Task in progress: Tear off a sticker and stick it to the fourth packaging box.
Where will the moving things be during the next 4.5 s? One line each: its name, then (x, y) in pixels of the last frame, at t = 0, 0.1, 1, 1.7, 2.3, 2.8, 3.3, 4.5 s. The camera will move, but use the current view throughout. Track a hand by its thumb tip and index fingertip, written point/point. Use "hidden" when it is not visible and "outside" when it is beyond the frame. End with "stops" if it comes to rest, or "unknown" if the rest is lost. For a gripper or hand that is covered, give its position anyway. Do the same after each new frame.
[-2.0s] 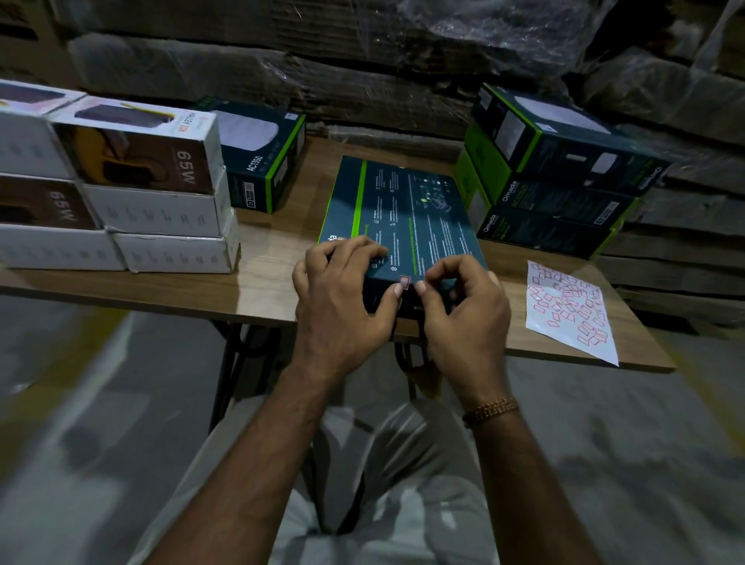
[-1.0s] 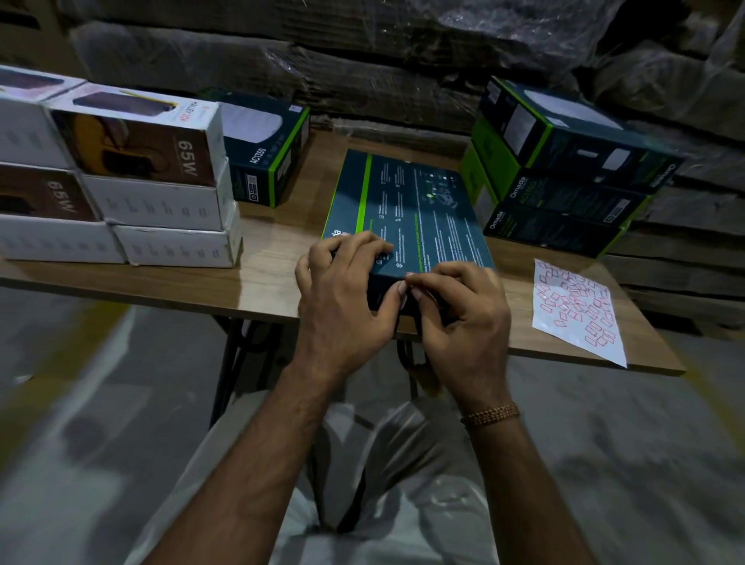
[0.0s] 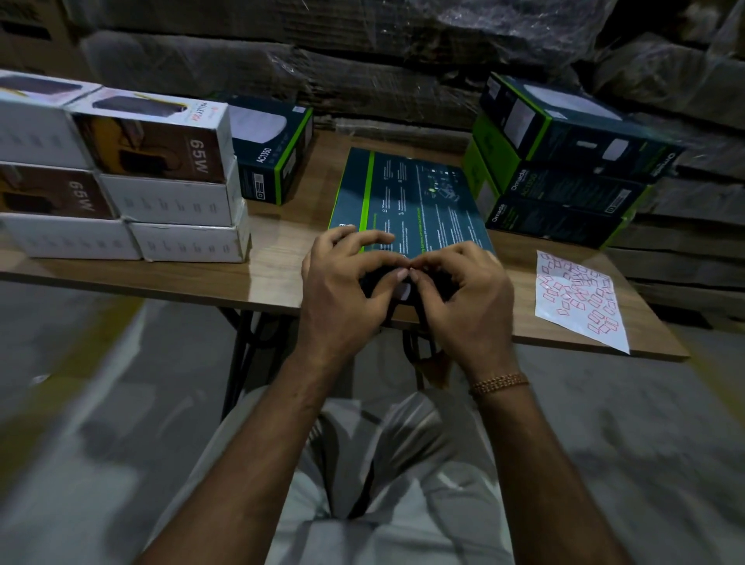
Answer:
dark green Omada box: (410, 215) (411, 216) (413, 219) (415, 219) (412, 218) (411, 218) (414, 216) (395, 192)
left hand: (399, 269)/(402, 255) (404, 269)/(403, 251) (392, 289)/(385, 233) (389, 286)/(384, 235) (389, 289)/(384, 237) (391, 287)/(383, 236) (388, 289)/(386, 236) (299, 185)/(358, 215)
right hand: (417, 270)/(417, 263) (415, 271)/(418, 259) (422, 269)/(424, 261) (417, 271)/(420, 259) (405, 266)/(417, 256) (408, 266)/(415, 253) (408, 291)/(428, 243) (418, 249)/(476, 199)

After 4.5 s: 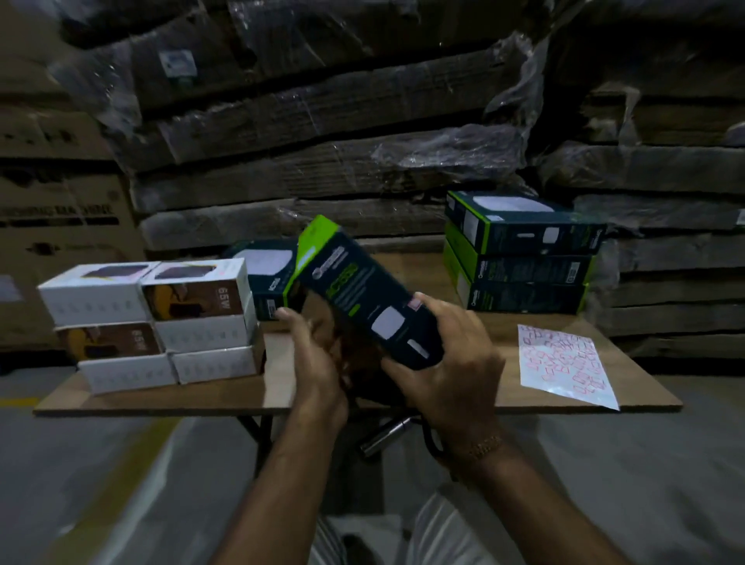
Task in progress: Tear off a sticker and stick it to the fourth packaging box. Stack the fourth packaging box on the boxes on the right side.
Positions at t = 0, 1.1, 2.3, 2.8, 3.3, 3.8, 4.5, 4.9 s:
dark green Omada box: (367, 301) (520, 167) (533, 191) (530, 192) stops
left hand: (295, 308)/(346, 321) (491, 139)/(467, 160) (494, 161)/(497, 188) (523, 212)/(485, 204) (514, 217)/(476, 201) (506, 253)/(488, 236) (503, 250)/(485, 233) (505, 207)/(489, 212)
right hand: (388, 341)/(424, 298) (560, 154)/(622, 190) (560, 199)/(612, 203) (554, 215)/(606, 205) (559, 228)/(599, 206) (583, 214)/(594, 211) (571, 219)/(585, 214) (583, 207)/(582, 218)

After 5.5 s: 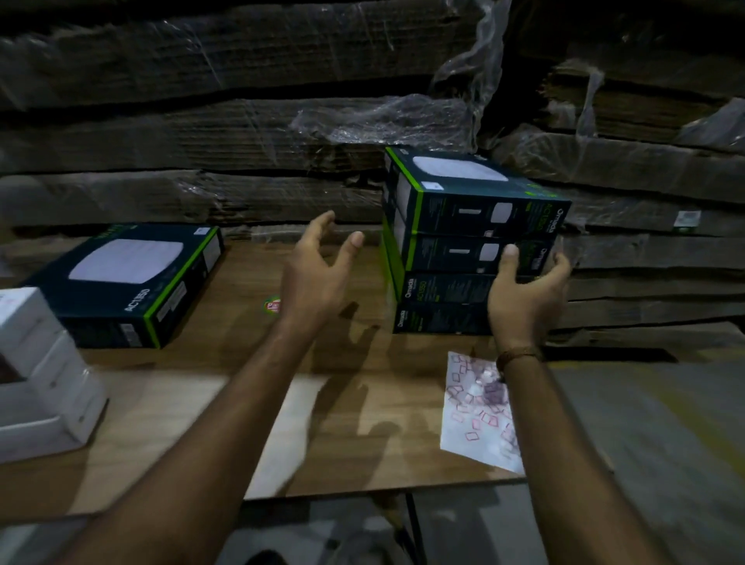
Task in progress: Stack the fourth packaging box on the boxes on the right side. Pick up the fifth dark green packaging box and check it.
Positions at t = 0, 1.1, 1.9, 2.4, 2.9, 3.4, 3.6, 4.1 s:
dark green Omada box: (126, 277) (155, 264) (247, 336) (271, 359) (270, 395) (235, 435) (196, 438) (177, 438)
left hand: (359, 233)/(332, 212) (49, 241)/(35, 209) (220, 328)/(209, 299) (214, 399)/(209, 363) (190, 433)/(169, 399) (86, 430)/(112, 394) outside/(46, 395) outside
right hand: (513, 248)/(544, 257) (147, 339)/(121, 298) (281, 398)/(287, 343) (311, 445)/(319, 374) (309, 514)/(321, 410) (276, 531)/(330, 432) (251, 521)/(340, 391) (231, 551)/(339, 380)

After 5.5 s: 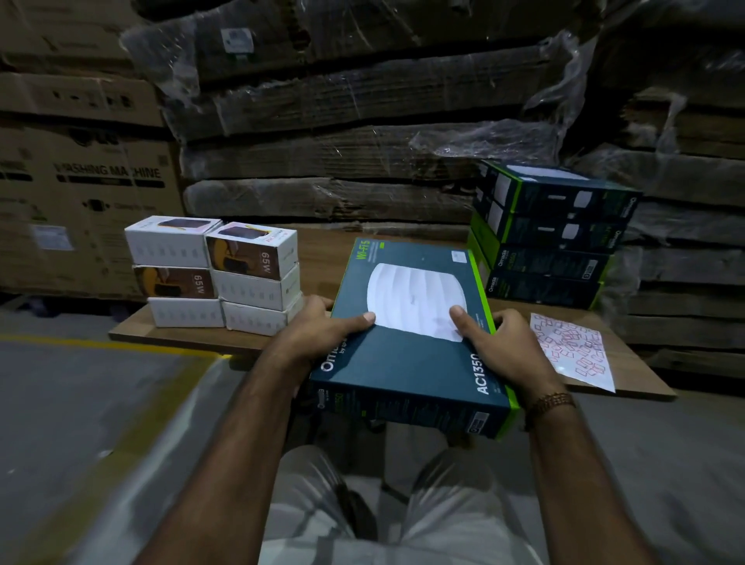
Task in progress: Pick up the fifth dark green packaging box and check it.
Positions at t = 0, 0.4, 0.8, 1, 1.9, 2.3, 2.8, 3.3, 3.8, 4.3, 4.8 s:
dark green Omada box: (413, 326) (410, 292) (423, 264) (431, 255) (432, 258) (429, 269) (421, 291) (419, 307) stops
left hand: (382, 318)/(346, 316) (376, 277)/(356, 274) (389, 266)/(355, 215) (395, 233)/(353, 180) (386, 299)/(343, 234) (377, 276)/(350, 236) (369, 283)/(347, 242) (374, 319)/(342, 260) (377, 323)/(347, 265) (377, 323)/(346, 266) (379, 316)/(350, 273)
right hand: (449, 306)/(474, 329) (444, 307)/(492, 272) (452, 259)/(525, 194) (452, 261)/(527, 180) (464, 301)/(514, 220) (460, 318)/(501, 235) (457, 324)/(499, 249) (447, 360)/(486, 283) (445, 363)/(485, 290) (441, 362)/(483, 290) (432, 369)/(475, 295)

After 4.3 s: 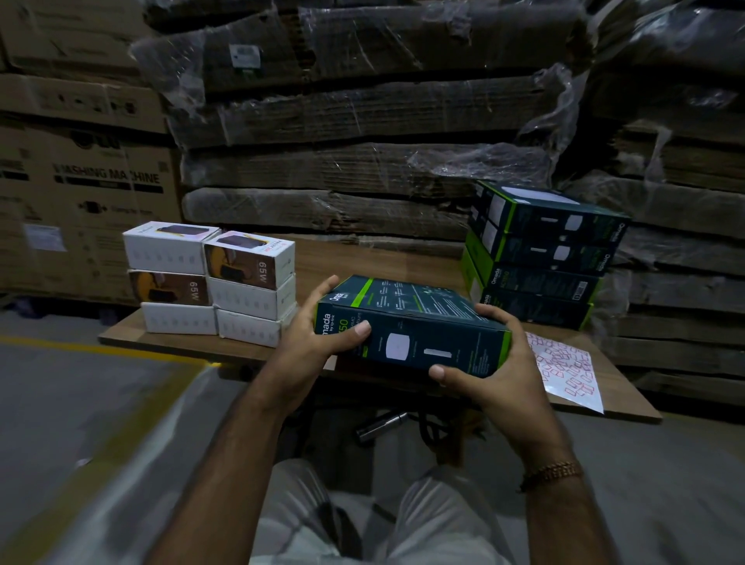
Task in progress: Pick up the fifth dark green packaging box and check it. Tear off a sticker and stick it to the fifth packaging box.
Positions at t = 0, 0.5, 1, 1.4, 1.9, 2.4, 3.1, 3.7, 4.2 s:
left hand: (371, 337)/(342, 278) (373, 329)/(345, 286) (381, 340)/(351, 294) (381, 348)/(357, 305) (514, 343)/(509, 313) (555, 386)/(556, 369) (553, 383)/(554, 369) (531, 385)/(544, 359) (533, 383)/(543, 359)
right hand: (433, 377)/(476, 307) (424, 384)/(467, 312) (418, 381)/(455, 322) (424, 380)/(458, 325) (538, 372)/(544, 359) (612, 419)/(588, 375) (575, 395)/(574, 388) (571, 402)/(554, 383) (569, 392)/(555, 384)

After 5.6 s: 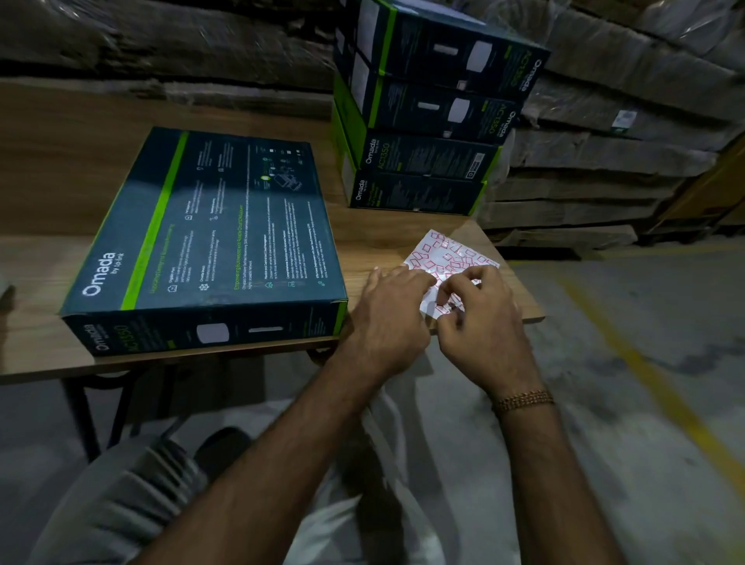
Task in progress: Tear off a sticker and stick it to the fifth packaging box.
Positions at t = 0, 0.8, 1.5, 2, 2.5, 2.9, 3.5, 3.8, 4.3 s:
right hand: (455, 315)/(445, 303) (454, 316)/(446, 306) (454, 313)/(445, 292) (455, 316)/(445, 307) (451, 315)/(443, 301) (457, 314)/(454, 291) (442, 303)/(442, 299) (445, 301)/(448, 300) (455, 300)/(452, 299)

